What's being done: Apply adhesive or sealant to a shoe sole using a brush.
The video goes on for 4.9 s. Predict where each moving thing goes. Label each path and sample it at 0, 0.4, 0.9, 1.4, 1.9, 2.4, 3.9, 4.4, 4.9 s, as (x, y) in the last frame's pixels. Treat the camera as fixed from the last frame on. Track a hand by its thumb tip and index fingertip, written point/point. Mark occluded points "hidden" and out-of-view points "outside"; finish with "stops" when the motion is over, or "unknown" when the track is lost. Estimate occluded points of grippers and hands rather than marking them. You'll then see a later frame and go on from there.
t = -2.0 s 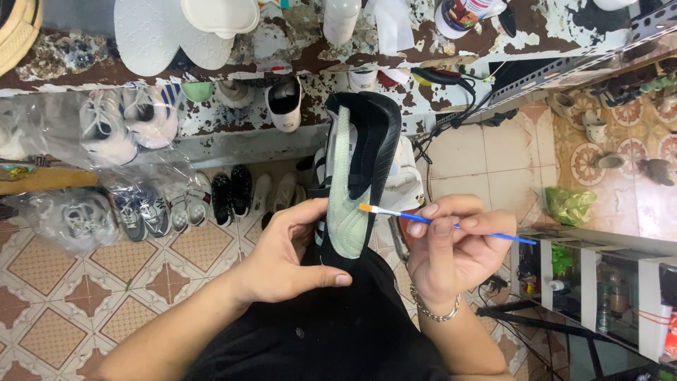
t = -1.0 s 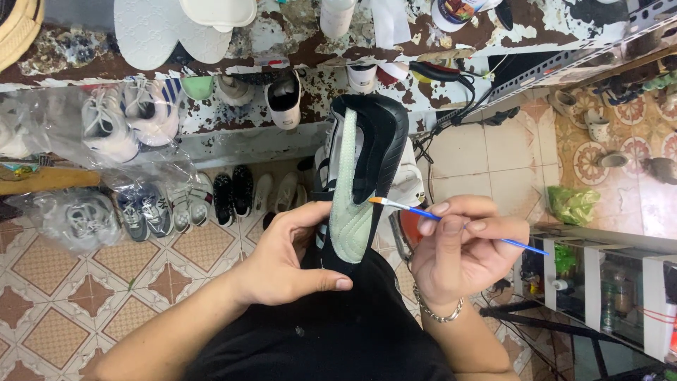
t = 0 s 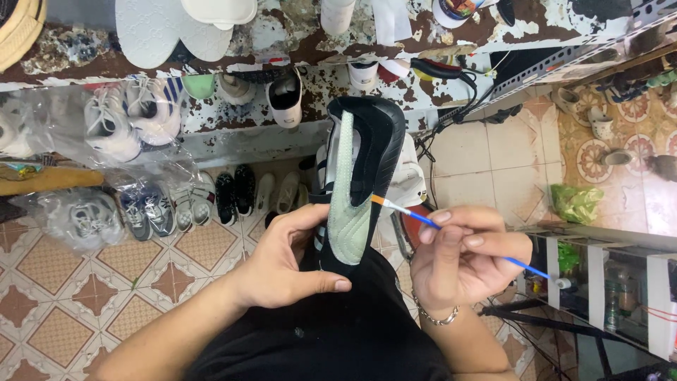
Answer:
black shoe with pale green stripe: (357, 186) (357, 187) (356, 188) (353, 188) (350, 188) (348, 187) (278, 186) (271, 191) (277, 185)
blue-handled paintbrush: (460, 237) (455, 242) (456, 244) (455, 246) (454, 249) (448, 256) outside outside outside
left hand: (344, 288)/(354, 212) (344, 289)/(353, 214) (343, 289)/(352, 215) (342, 289)/(351, 215) (340, 288)/(349, 213) (339, 288)/(347, 213) (300, 248)/(289, 193) (298, 260)/(268, 187) (298, 256)/(269, 182)
right hand: (451, 226)/(480, 237) (442, 230)/(473, 239) (441, 231)/(473, 244) (440, 232)/(471, 245) (441, 234)/(471, 247) (437, 238)/(469, 251) outside outside outside

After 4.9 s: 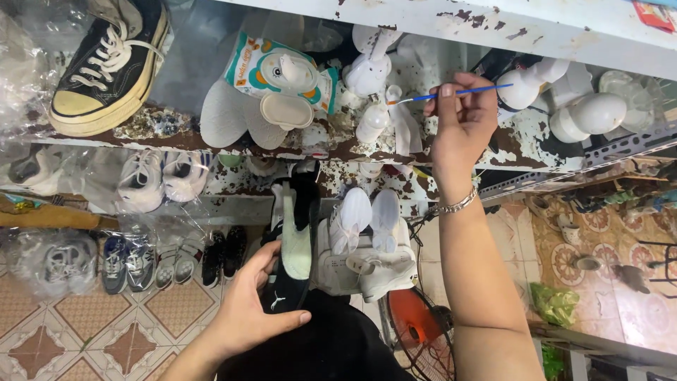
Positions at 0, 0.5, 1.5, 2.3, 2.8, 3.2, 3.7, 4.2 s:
black shoe with pale green stripe: (292, 246) (308, 231) (338, 250) stops
blue-handled paintbrush: (450, 94) (440, 178) (407, 277) (407, 282) (405, 282) (405, 283) (411, 285) (414, 286)
left hand: (304, 316)/(284, 241) (319, 315)/(311, 234) (330, 337)/(337, 253) (331, 340)/(338, 255) (331, 339)/(335, 255) stops
right hand: (443, 88)/(456, 76) (458, 173)/(465, 174) (409, 272)/(420, 272) (410, 277)/(421, 279) (408, 279)/(419, 281) (409, 277)/(420, 281) (412, 279)/(424, 282) (416, 280)/(428, 285)

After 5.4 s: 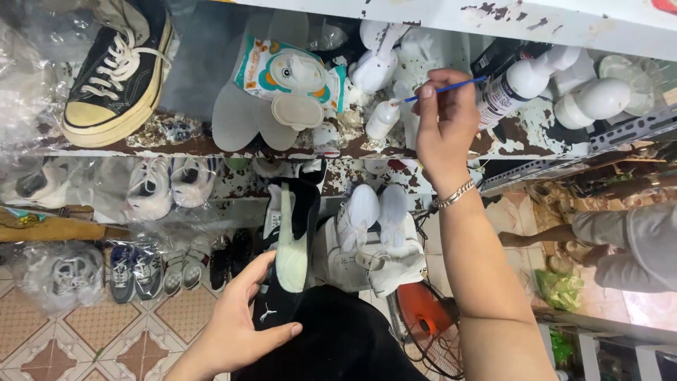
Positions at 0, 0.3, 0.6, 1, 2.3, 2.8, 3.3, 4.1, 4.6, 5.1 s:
black shoe with pale green stripe: (287, 252) (288, 253) (288, 252) (304, 244) (340, 243) (338, 244) (339, 244) (336, 247) (324, 248) (289, 248)
blue-handled paintbrush: (439, 90) (414, 82) (448, 82) (452, 107) (407, 282) (407, 282) (411, 283) (408, 283) (445, 186) (443, 90)
left hand: (295, 329)/(285, 253) (303, 334)/(286, 251) (297, 326)/(282, 253) (308, 326)/(302, 249) (336, 328)/(340, 252) (334, 329)/(337, 255) (334, 332)/(339, 255) (331, 335)/(336, 259) (314, 328)/(319, 256) (301, 321)/(289, 252)
right hand: (430, 85)/(439, 76) (400, 90)/(403, 75) (433, 81)/(442, 65) (455, 104)/(465, 96) (409, 279)/(427, 282) (408, 277)/(427, 281) (410, 279)/(426, 285) (409, 277)/(426, 281) (446, 180)/(457, 183) (434, 85)/(446, 78)

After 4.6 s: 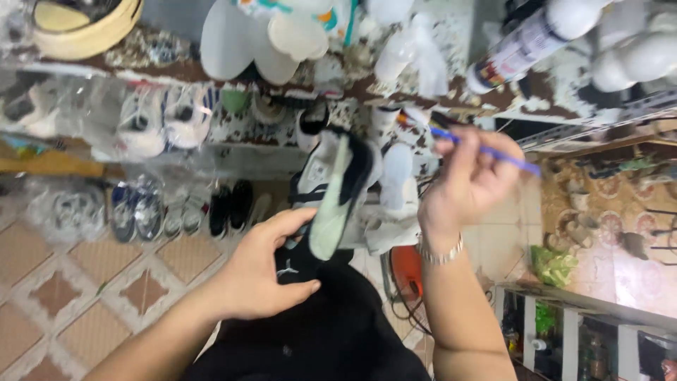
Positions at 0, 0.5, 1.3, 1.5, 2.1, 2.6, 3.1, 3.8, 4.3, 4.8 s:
black shoe with pale green stripe: (329, 203) (292, 201) (287, 188) (294, 189) (341, 195) (372, 211) (374, 212) stops
blue-handled paintbrush: (470, 144) (481, 28) (478, 5) (485, 32) (454, 262) (441, 296) (440, 298) (437, 299) (443, 299) (453, 291)
left hand: (314, 284)/(324, 212) (300, 276)/(291, 206) (292, 268)/(286, 198) (297, 273)/(292, 205) (338, 285)/(333, 224) (353, 310)/(357, 246) (354, 312)/(357, 251) (353, 314)/(354, 253) (351, 316)/(353, 256) (350, 321)/(352, 258)
right hand: (472, 137)/(484, 141) (471, 21)/(487, 13) (463, 10)/(473, 3) (479, 19)/(492, 21) (470, 261)/(477, 258) (442, 298)/(467, 298) (440, 298)/(466, 301) (436, 299)/(464, 303) (448, 299)/(470, 302) (458, 291)/(474, 297)

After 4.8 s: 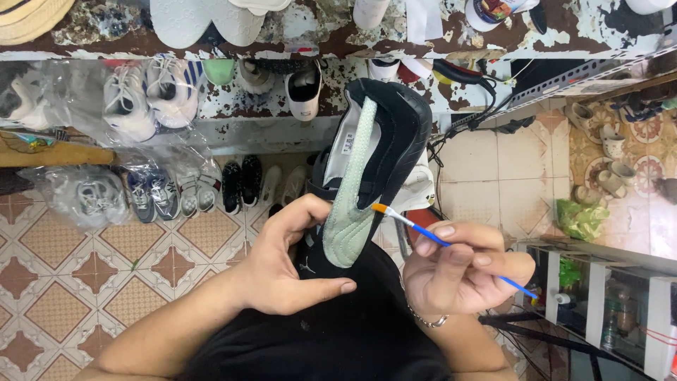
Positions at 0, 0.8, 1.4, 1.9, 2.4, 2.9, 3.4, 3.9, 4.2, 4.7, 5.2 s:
black shoe with pale green stripe: (366, 178) (366, 178) (367, 178) (363, 177) (363, 176) (364, 177) (361, 179) (359, 182) (358, 181) (347, 179) (309, 160)
blue-handled paintbrush: (455, 252) (461, 258) (455, 268) (445, 277) (442, 279) (453, 267) (449, 274) (435, 281) (435, 278) (439, 263) (451, 237)
left hand: (345, 289)/(344, 224) (344, 290)/(344, 224) (343, 288)/(344, 226) (344, 287)/(344, 224) (343, 285)/(343, 223) (343, 287)/(344, 224) (341, 288)/(341, 224) (341, 290)/(342, 226) (342, 288)/(342, 224) (345, 279)/(340, 218) (327, 246)/(326, 199)
right hand: (459, 251)/(480, 257) (464, 257)/(489, 261) (454, 265)/(488, 270) (438, 269)/(474, 278) (438, 271)/(472, 279) (447, 258)/(481, 270) (443, 269)/(473, 276) (432, 274)/(466, 281) (430, 266)/(465, 277) (432, 255)/(463, 265) (455, 224)/(476, 238)

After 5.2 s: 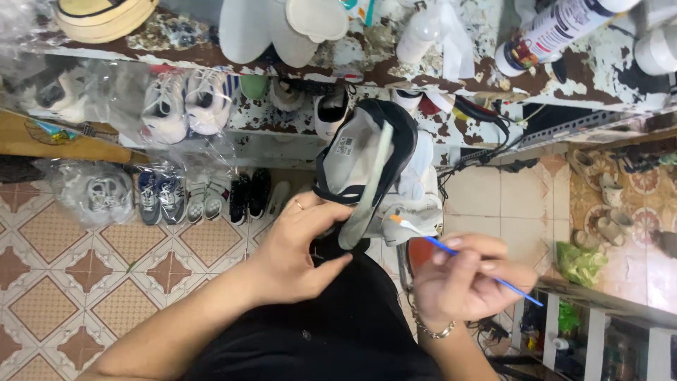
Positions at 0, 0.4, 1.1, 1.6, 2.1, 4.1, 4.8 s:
black shoe with pale green stripe: (362, 175) (325, 157) outside outside stops
blue-handled paintbrush: (465, 261) (468, 229) (478, 194) (508, 125) (504, 103) (460, 184) (428, 118)
small translucent glue bottle: (419, 36) (419, 36) (419, 36) (419, 36) (419, 36) (419, 36) (427, 81)
black nozzle bottle cap: hidden hidden hidden hidden outside hidden (303, 190)
left hand: (345, 258)/(351, 212) (300, 213)/(325, 192) (240, 61)/outside (260, 80)/(236, 26) (351, 204)/(356, 191) unknown
right hand: (470, 249)/(489, 264) (463, 221)/(479, 222) (478, 192)/(501, 171) (495, 134)/(501, 119) (495, 110)/(498, 95) (460, 164)/(478, 145) (397, 91)/(435, 61)

